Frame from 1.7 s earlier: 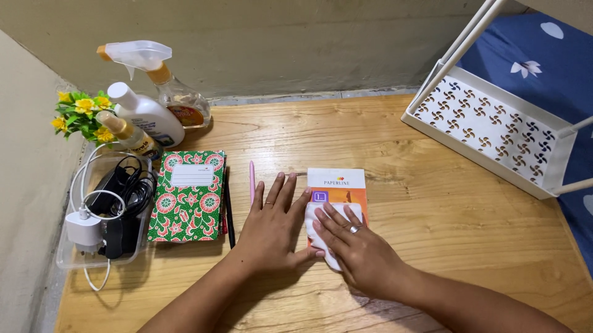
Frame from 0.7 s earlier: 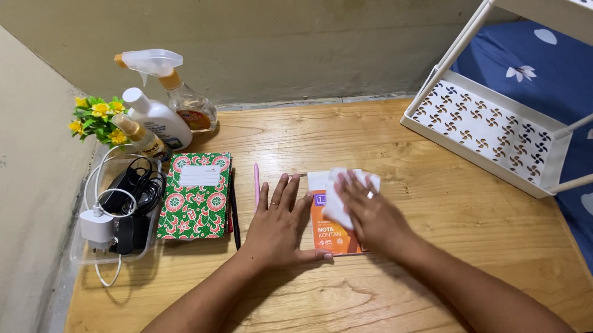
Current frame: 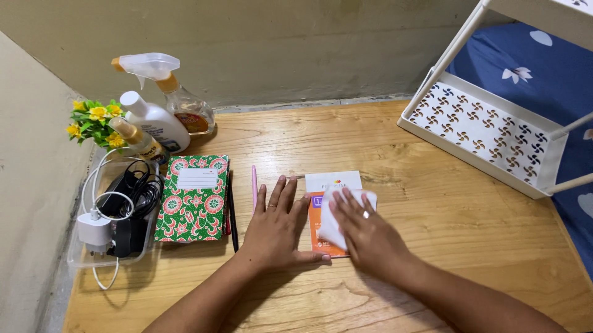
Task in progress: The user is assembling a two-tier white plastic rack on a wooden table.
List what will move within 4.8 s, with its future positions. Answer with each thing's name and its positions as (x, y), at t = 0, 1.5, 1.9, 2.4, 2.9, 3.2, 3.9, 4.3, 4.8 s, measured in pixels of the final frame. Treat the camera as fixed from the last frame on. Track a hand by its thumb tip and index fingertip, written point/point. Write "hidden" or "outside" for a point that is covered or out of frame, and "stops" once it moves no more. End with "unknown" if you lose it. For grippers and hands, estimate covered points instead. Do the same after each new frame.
folded white wipe: (345, 216) (341, 236) (344, 231) (353, 214) (350, 191) (322, 216) (336, 231) (341, 210) (349, 188)
left hand: (328, 262)/(304, 192) (321, 256)/(303, 191) (326, 259)/(302, 191) (323, 254)/(306, 192) (319, 258)/(296, 180) (310, 256)/(294, 180) (313, 255)/(306, 183) (318, 257)/(302, 187) (319, 259)/(303, 186)
right hand: (342, 229)/(333, 202) (345, 252)/(327, 222) (344, 246)/(328, 217) (353, 225)/(336, 198) (349, 203)/(336, 179) (323, 226)/(305, 202) (338, 244)/(318, 218) (343, 224)/(327, 195) (348, 200)/(333, 176)

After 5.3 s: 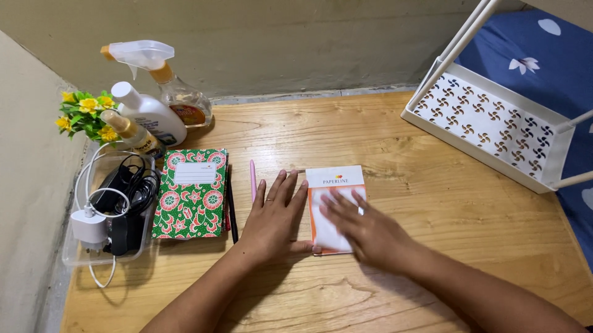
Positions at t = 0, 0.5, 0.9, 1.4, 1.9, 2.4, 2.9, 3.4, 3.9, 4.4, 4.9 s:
orange and white receipt pad: (337, 209) (337, 209) (337, 209) (337, 209) (337, 209) (337, 209) (332, 212) (340, 207) (301, 193) (327, 199) (334, 198)
folded white wipe: (337, 218) (326, 231) (326, 182) (325, 206) (372, 175) (390, 169) (390, 169) (389, 168) (387, 167) (386, 168) (387, 162)
left hand: (315, 252)/(303, 182) (305, 249)/(298, 181) (319, 255)/(296, 176) (319, 258)/(296, 176) (322, 255)/(318, 194) (308, 246)/(326, 203) (352, 253)/(355, 240) (339, 222)/(342, 210) (276, 222)/(279, 215) (302, 233)/(292, 206) (306, 247)/(311, 217)
right hand: (340, 229)/(320, 204) (331, 248)/(309, 219) (326, 197)/(309, 173) (323, 220)/(305, 195) (370, 188)/(359, 163) (387, 180)/(378, 157) (385, 179)/(376, 157) (385, 179)/(375, 158) (383, 179)/(374, 158) (379, 181)/(373, 158) (376, 182)/(371, 157)

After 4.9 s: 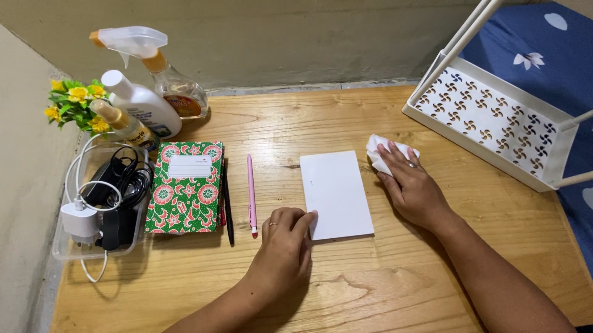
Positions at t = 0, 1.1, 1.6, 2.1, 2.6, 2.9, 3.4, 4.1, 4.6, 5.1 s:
folded white wipe: (391, 158) (336, 217) (331, 226) (335, 229) (350, 220) (361, 210) (342, 203) (347, 172) (328, 177) (323, 182)
left hand: (306, 243)/(312, 213) (316, 245)/(302, 194) (314, 247)/(304, 201) (318, 245)/(306, 207) (317, 245)/(307, 214) (317, 248)/(307, 214) (318, 247)/(308, 213) (319, 248)/(306, 216) (319, 249)/(291, 182) (321, 252)/(295, 186)
right hand: (379, 178)/(375, 153) (330, 243)/(319, 212) (325, 259)/(313, 225) (329, 261)/(317, 225) (335, 255)/(327, 219) (353, 243)/(339, 208) (332, 227)/(317, 203) (337, 195)/(326, 174) (314, 199)/(304, 173) (311, 206)/(302, 178)

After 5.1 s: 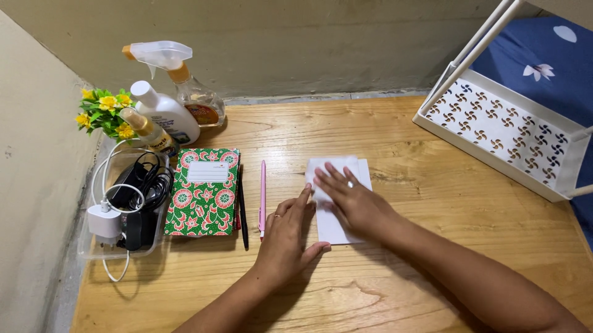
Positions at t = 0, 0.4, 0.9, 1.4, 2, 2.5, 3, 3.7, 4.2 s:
folded white wipe: (333, 182) (338, 197) (354, 173) (368, 164) (353, 182) (352, 191) (341, 210) (356, 203) (342, 223)
left hand: (331, 249)/(306, 185) (329, 248)/(306, 186) (330, 248)/(312, 191) (328, 245)/(318, 212) (331, 246)/(314, 203) (330, 248)/(309, 187) (326, 244)/(319, 201) (327, 258)/(315, 206) (323, 259)/(313, 203)
right hand: (321, 205)/(312, 179) (323, 224)/(314, 193) (341, 196)/(334, 170) (353, 182)/(348, 158) (343, 205)/(335, 178) (342, 216)/(330, 190) (339, 237)/(322, 213) (347, 228)/(334, 202) (345, 255)/(327, 224)

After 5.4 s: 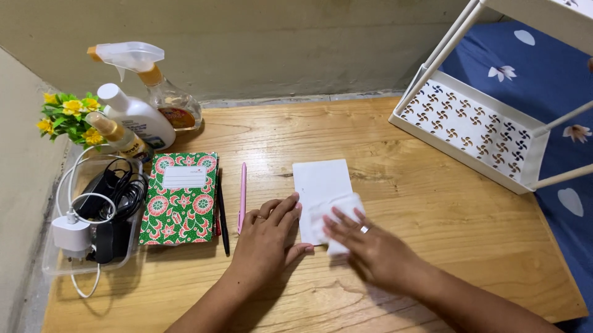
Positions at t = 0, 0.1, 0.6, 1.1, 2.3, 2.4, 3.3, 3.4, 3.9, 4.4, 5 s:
folded white wipe: (337, 222) (352, 209) (343, 223) (332, 233) (339, 203) (350, 189) (318, 216) (319, 200) (314, 210) stops
left hand: (311, 250)/(298, 208) (312, 250)/(298, 208) (312, 249)/(298, 209) (311, 247)/(298, 207) (312, 249)/(299, 208) (312, 249)/(298, 207) (304, 243)/(285, 187) stops
right hand: (337, 257)/(321, 225) (350, 239)/(335, 208) (339, 256)/(325, 225) (336, 265)/(319, 234) (333, 230)/(318, 205) (345, 212)/(333, 188) (314, 241)/(303, 211) (316, 231)/(302, 208) (310, 235)/(297, 208) (309, 236)/(297, 216) (310, 235)/(297, 207)

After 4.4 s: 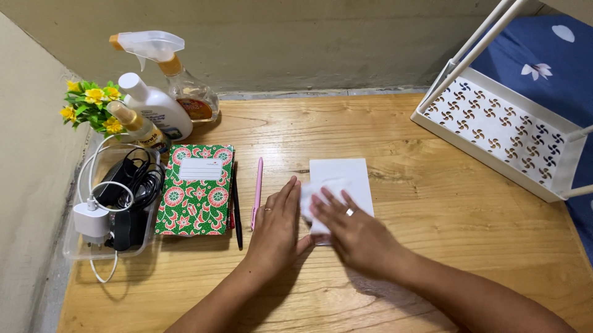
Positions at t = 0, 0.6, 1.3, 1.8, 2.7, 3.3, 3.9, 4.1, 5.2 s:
folded white wipe: (327, 205) (327, 203) (337, 178) (325, 187) (318, 186) (319, 179) (335, 174) (351, 173) (362, 179)
left hand: (321, 241)/(295, 185) (320, 242)/(296, 184) (320, 240)/(305, 209) (323, 247)/(327, 230) (322, 246)/(325, 235) stops
right hand: (321, 232)/(310, 211) (322, 231)/(311, 202) (326, 202)/(317, 178) (320, 210)/(308, 186) (316, 212)/(304, 186) (314, 204)/(303, 180) (324, 198)/(315, 174) (339, 195)/(332, 170) (353, 205)/(347, 178)

